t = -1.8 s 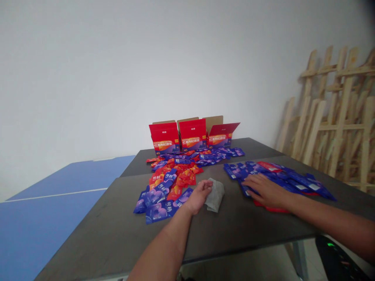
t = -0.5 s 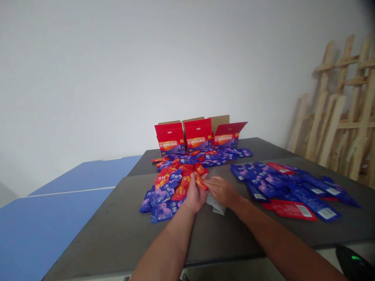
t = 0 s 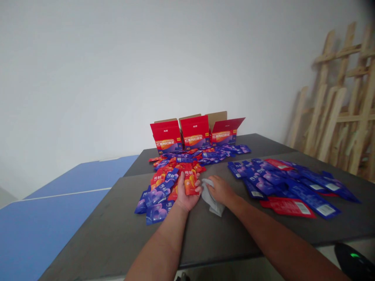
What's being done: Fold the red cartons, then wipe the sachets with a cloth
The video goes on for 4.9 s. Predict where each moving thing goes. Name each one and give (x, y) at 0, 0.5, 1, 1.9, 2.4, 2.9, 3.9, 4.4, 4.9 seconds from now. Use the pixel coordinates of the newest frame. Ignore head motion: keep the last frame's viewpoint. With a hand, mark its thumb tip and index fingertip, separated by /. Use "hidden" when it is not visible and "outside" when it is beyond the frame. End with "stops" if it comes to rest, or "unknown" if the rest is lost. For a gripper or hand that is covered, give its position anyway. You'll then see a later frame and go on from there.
grey cloth: (212, 200) (209, 204) (219, 188) (213, 192) (217, 190) (214, 197) (212, 196) (217, 191) (218, 186)
red-orange sachet: (190, 183) (198, 182) (205, 192) (203, 195) (196, 186) (199, 190) (194, 178) (206, 188) (201, 184)
left hand: (184, 172)/(197, 174) (196, 175)/(211, 182) (206, 180)/(213, 187) (208, 179)/(209, 189) (194, 175)/(203, 176) (200, 179)/(207, 179) (194, 175)/(195, 173) (208, 180)/(210, 179) (198, 175)/(206, 176)
right hand: (208, 184)/(208, 183) (202, 193)/(196, 192) (216, 173)/(214, 171) (211, 176)/(210, 175) (213, 174)/(213, 173) (209, 183)/(205, 180) (209, 182)/(207, 179) (213, 180)/(209, 176) (217, 172)/(215, 170)

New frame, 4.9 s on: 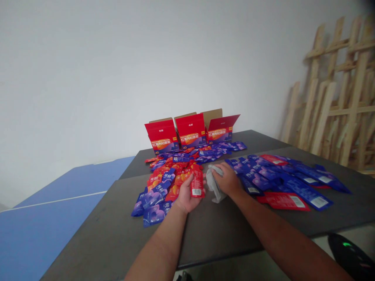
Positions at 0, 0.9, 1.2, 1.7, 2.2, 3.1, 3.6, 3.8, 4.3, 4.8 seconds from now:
grey cloth: (214, 185) (214, 186) (206, 196) (207, 190) (211, 193) (214, 191) stops
red-orange sachet: (197, 183) (201, 188) (195, 185) (200, 196) (190, 183) (215, 171) (236, 184) (240, 185) stops
red-orange sachet: hidden hidden hidden hidden hidden hidden hidden (185, 179) (182, 179) (191, 169)
left hand: (194, 174)/(202, 175) (198, 176)/(207, 181) (193, 174)/(202, 181) (204, 178)/(207, 186) (188, 174)/(197, 176) (207, 181)/(203, 178) (209, 182)/(208, 180) (210, 184)/(209, 181) (218, 195)/(220, 189) unknown
right hand: (213, 171)/(211, 169) (213, 169)/(212, 169) (203, 185)/(201, 182) (206, 177)/(204, 174) (208, 178)/(208, 173) (221, 174)/(220, 174) (243, 191)/(243, 190) (234, 186)/(238, 181) (185, 180)/(187, 178) (192, 172)/(191, 171)

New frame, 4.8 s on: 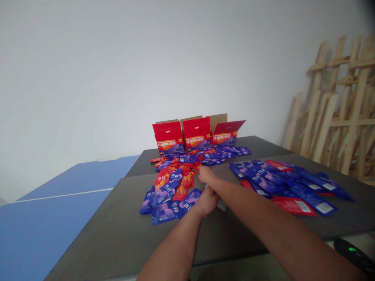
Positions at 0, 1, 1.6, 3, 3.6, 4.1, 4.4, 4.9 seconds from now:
grey cloth: (222, 205) (217, 199) (214, 202) (216, 194) (213, 198) (217, 190) (221, 185) (217, 193)
red-orange sachet: (198, 170) (199, 183) (205, 186) (208, 196) (202, 186) (208, 196) (209, 193) (199, 182)
right hand: (198, 174)/(197, 172) (211, 187)/(210, 182) (209, 192)/(205, 188) (213, 181)/(211, 178) (210, 187)/(208, 184) (216, 176)/(214, 175) (221, 171)/(221, 171) (214, 181)/(214, 179)

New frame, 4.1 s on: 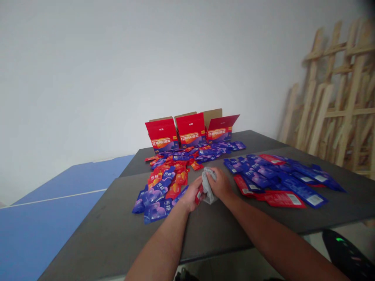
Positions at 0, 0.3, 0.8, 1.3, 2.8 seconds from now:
red-orange sachet: (199, 194) (200, 190) (191, 179) (197, 185) (202, 189)
left hand: (206, 177)/(209, 179) (205, 178)/(209, 176) (189, 173)/(193, 170) (195, 172)/(205, 175) (205, 178)/(209, 182)
right hand: (208, 173)/(207, 172) (213, 168)/(214, 168) (206, 178)/(206, 176) (203, 185)/(202, 184) (213, 170)/(212, 170)

